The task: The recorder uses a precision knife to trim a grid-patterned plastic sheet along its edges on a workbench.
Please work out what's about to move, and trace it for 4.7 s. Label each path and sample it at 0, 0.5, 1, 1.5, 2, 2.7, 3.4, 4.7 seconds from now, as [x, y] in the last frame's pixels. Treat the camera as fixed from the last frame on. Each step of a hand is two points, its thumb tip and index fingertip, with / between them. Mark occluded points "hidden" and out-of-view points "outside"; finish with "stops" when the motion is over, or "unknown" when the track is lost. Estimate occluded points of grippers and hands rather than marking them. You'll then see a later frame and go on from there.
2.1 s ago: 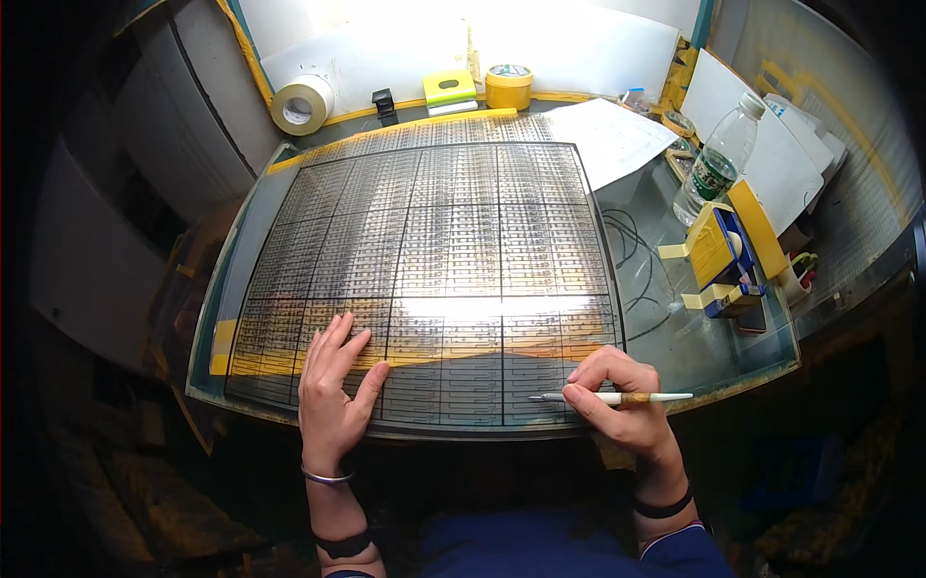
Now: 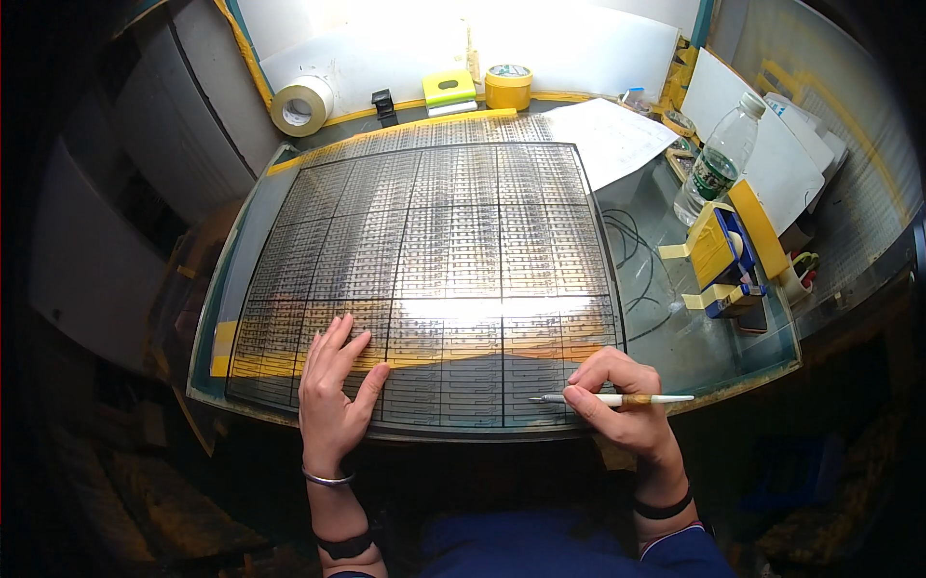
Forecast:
white-handled precision knife: hidden hidden [615, 399] [616, 399] [616, 398] [616, 399] hidden [654, 385]

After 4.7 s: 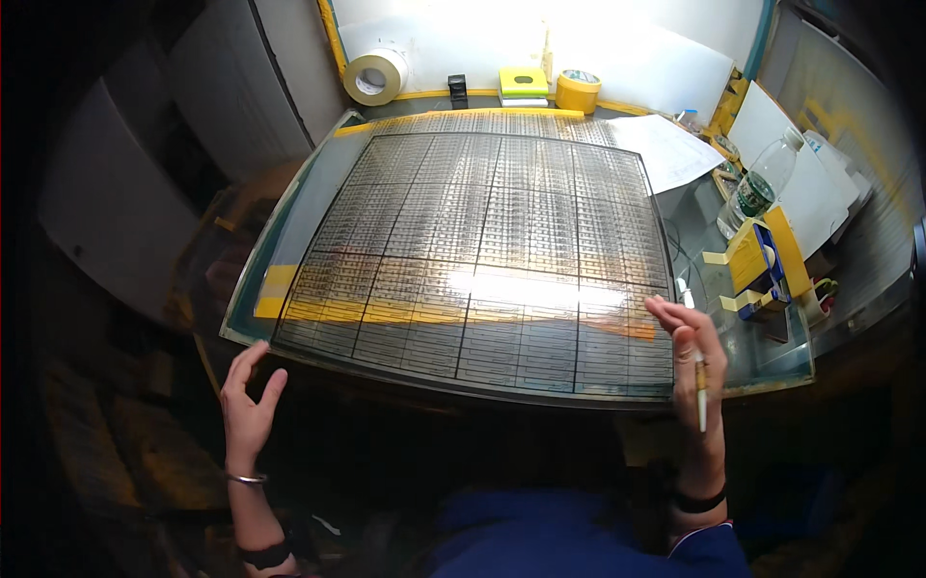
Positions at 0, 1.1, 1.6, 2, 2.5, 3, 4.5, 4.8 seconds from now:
transparent plastic sheet with black grid: [480, 240] [480, 240] [495, 236] [489, 232] [479, 196] [474, 195] [501, 227] [500, 229]
white-handled precision knife: [699, 361] [726, 354] [719, 356] [707, 356] [720, 358] [721, 345] [730, 343] [729, 346]
left hand: [279, 375]/[263, 344] [260, 341]/[257, 329] [281, 334]/[291, 333] [316, 327]/[322, 305] [271, 328]/[280, 302] [250, 340]/[258, 314] [261, 333]/[280, 303] [260, 332]/[274, 301]
right hand: [680, 327]/[662, 307] [705, 323]/[701, 310] [689, 333]/[696, 317] [676, 334]/[684, 318] [697, 329]/[701, 310] [699, 320]/[703, 299] stops

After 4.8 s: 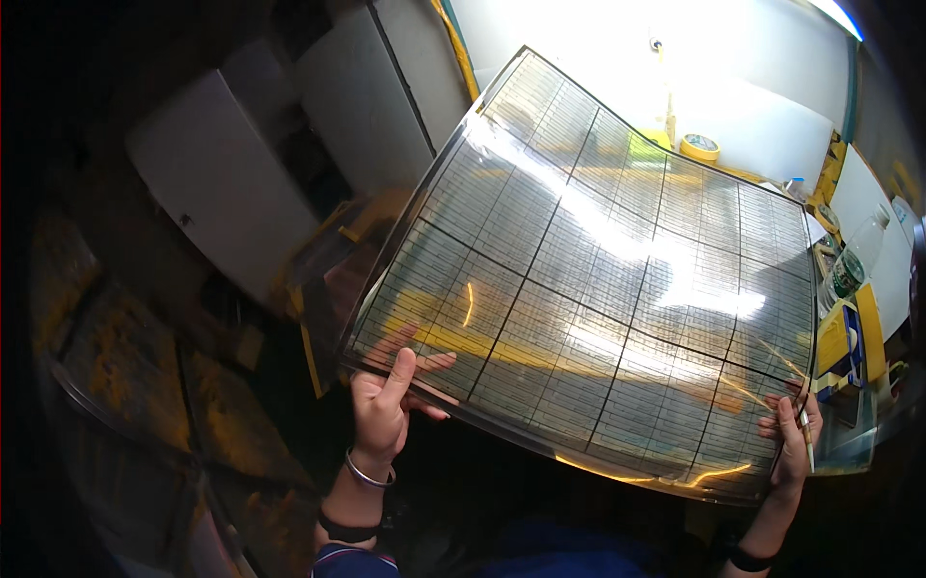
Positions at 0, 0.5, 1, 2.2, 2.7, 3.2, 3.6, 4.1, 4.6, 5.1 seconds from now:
transparent plastic sheet with black grid: [625, 289] [629, 265] [631, 261] [602, 260] [609, 274] [620, 279] [617, 276] [618, 281] [633, 295] [636, 308]
white-handled precision knife: [805, 425] [798, 429] [792, 435] [787, 443] [795, 438] [802, 434] [802, 435] [797, 434] [790, 428] [780, 437]
left hand: [401, 346]/[415, 321] [393, 355]/[400, 326] [373, 359]/[378, 332] [350, 350]/[352, 324] [369, 358]/[373, 331] [386, 360]/[396, 334] [385, 367]/[393, 338] [383, 362]/[388, 337] [453, 352]/[464, 336] [527, 403]/[531, 373]
right hand: [786, 397]/[789, 381] [778, 399]/[779, 385] [768, 408]/[771, 394] [758, 416]/[763, 399] [769, 407]/[777, 392] [783, 403]/[788, 389] [783, 401]/[787, 390] [779, 403]/[784, 391] [768, 401]/[775, 387] [761, 408]/[768, 396]

